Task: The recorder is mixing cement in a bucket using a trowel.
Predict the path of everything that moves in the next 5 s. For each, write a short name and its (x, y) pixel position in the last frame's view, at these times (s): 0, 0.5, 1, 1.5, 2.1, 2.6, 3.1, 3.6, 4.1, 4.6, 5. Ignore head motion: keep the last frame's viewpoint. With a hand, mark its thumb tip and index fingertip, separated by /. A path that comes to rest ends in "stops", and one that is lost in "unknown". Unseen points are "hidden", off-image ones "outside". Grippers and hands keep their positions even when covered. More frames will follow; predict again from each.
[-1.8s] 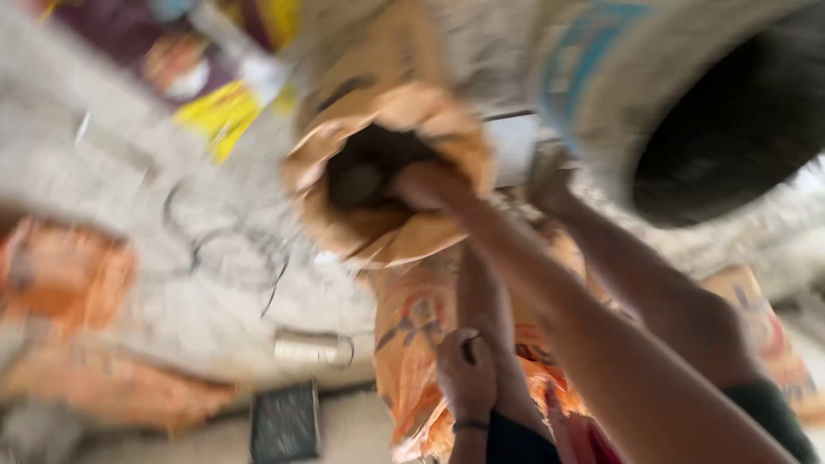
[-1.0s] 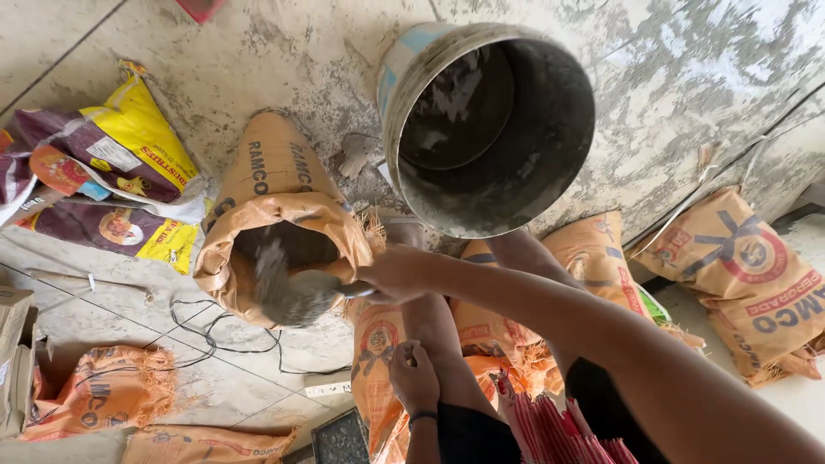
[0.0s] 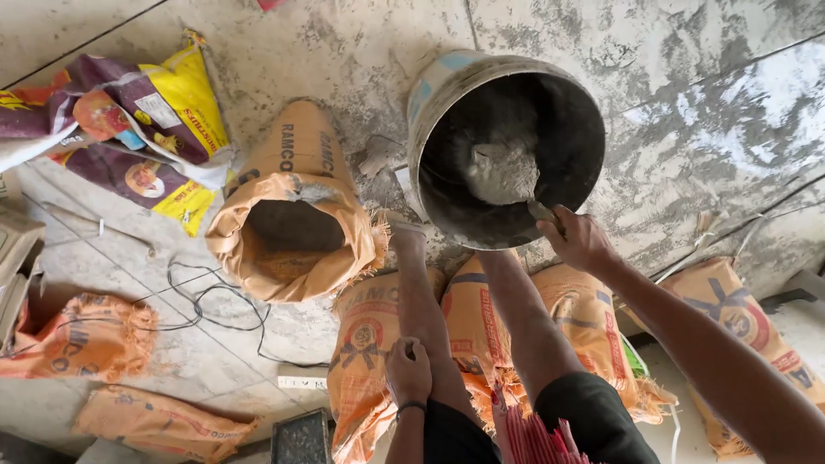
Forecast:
metal trowel with wooden handle: (516, 187) (511, 183) (525, 152) (300, 193) (335, 160) (327, 208) (319, 254) (306, 259) (367, 261) (519, 181) (530, 166)
left hand: (417, 345)/(418, 347) (415, 348)/(416, 349) (410, 359)/(410, 359) (383, 370)/(384, 369) (365, 374)/(368, 373) (374, 375)/(378, 373) (389, 371)/(393, 369) (400, 364)/(404, 362) stops
right hand: (540, 222)/(551, 227) (535, 211)/(553, 215) (545, 212)/(573, 200) (342, 193)/(329, 179) (363, 192)/(371, 188) (360, 216)/(365, 212) (334, 253)/(354, 242) (325, 268)/(352, 257) (405, 277)/(417, 271) (544, 210)/(558, 222) (551, 198)/(561, 206)

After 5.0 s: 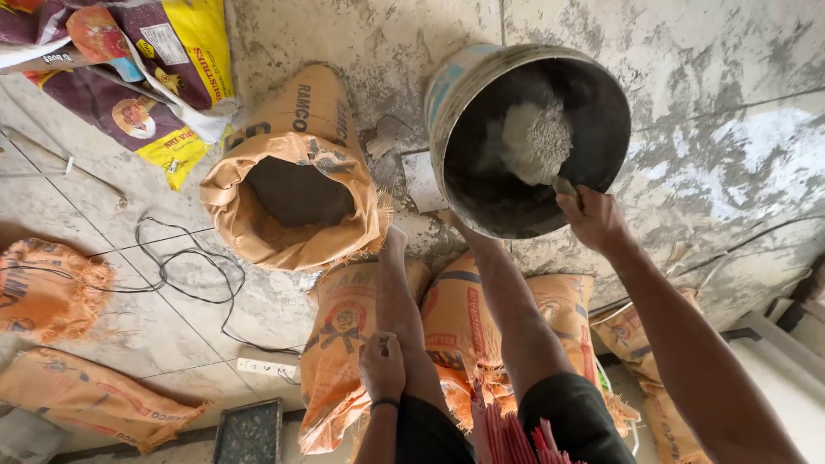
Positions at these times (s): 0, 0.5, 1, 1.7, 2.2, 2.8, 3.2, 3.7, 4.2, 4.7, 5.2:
metal trowel with wooden handle: (547, 160) (548, 150) (548, 159) (324, 189) (311, 200) (298, 212) (310, 216) (482, 206) (534, 173) (533, 178) (566, 159)
left hand: (393, 339)/(394, 338) (391, 339)/(393, 338) (393, 340)/(396, 341) (372, 346)/(373, 346) (356, 357)/(359, 356) (361, 351)/(367, 349) (372, 346)/(374, 345) (383, 342)/(385, 342) (390, 343)/(390, 342) (378, 305)/(376, 309) (362, 231)/(368, 231)
right hand: (563, 193)/(570, 203) (565, 187)/(578, 200) (566, 193)/(591, 200) (372, 204)/(385, 187) (343, 188)/(360, 186) (319, 217)/(345, 211) (338, 223)/(361, 210) (510, 240)/(512, 239) (556, 211)/(561, 223) (553, 211)/(568, 223) (589, 217)/(583, 196)

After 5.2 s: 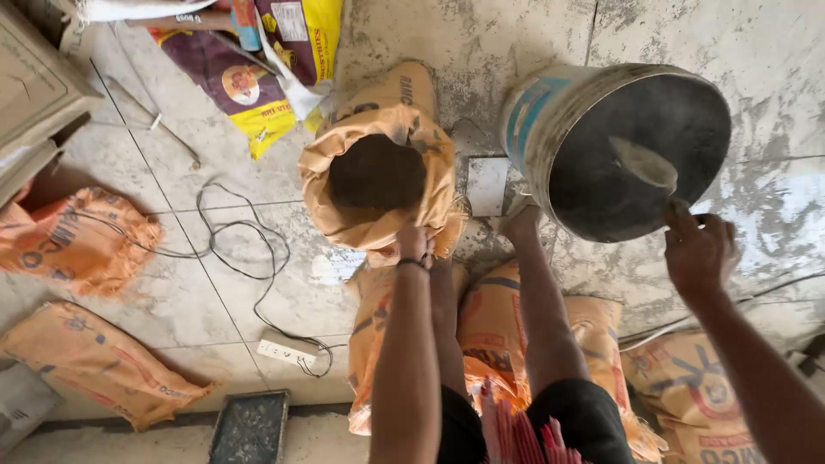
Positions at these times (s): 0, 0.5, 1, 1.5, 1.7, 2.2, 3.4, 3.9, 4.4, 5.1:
metal trowel with wooden handle: (655, 174) (640, 226) (643, 222) (652, 243) (659, 233) (600, 255) (615, 256) (628, 194) (587, 116) hidden
open orange Ramco cement sack: (380, 165) (364, 159) (373, 166) (375, 157) (368, 159) (353, 172) (359, 236) (346, 241) (337, 224) (337, 224)
left hand: (416, 226)/(421, 227) (375, 231)/(377, 234) (374, 231)/(376, 255) (436, 184)/(395, 180) (413, 208)/(403, 213) (390, 240)/(385, 248) (328, 315)/(324, 317) (321, 326)/(301, 328) (461, 373)/(424, 364) (445, 239)/(425, 240)
right hand: (672, 231)/(669, 210) (673, 265)/(655, 243) (659, 273)/(664, 262) (659, 289)/(662, 306) (653, 291)/(646, 315) (606, 306)/(605, 325) (627, 311)/(623, 332) (631, 244)/(641, 247) (576, 135)/(578, 111) (546, 193)/(542, 201)

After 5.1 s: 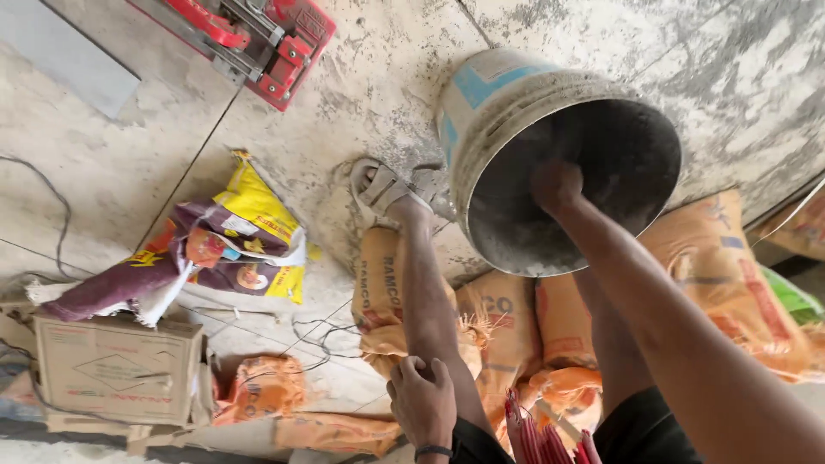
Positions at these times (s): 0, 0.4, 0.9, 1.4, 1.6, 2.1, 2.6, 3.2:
metal trowel with wooden handle: hidden hidden hidden hidden (542, 150) (555, 128) (568, 105) hidden
left hand: (435, 360)/(422, 366) (427, 351)/(418, 355) (426, 352)/(422, 359) (435, 356)/(431, 362) (439, 356)/(437, 364) (447, 354)/(445, 360) (450, 354)/(448, 362) (445, 345)/(442, 352)
right hand: (543, 175)/(545, 182) (477, 173)/(475, 178) (545, 122)/(552, 117) (497, 181)/(492, 169) (540, 195)/(544, 196) (518, 109)/(508, 98) (557, 132)/(556, 119) (556, 90)/(566, 90)

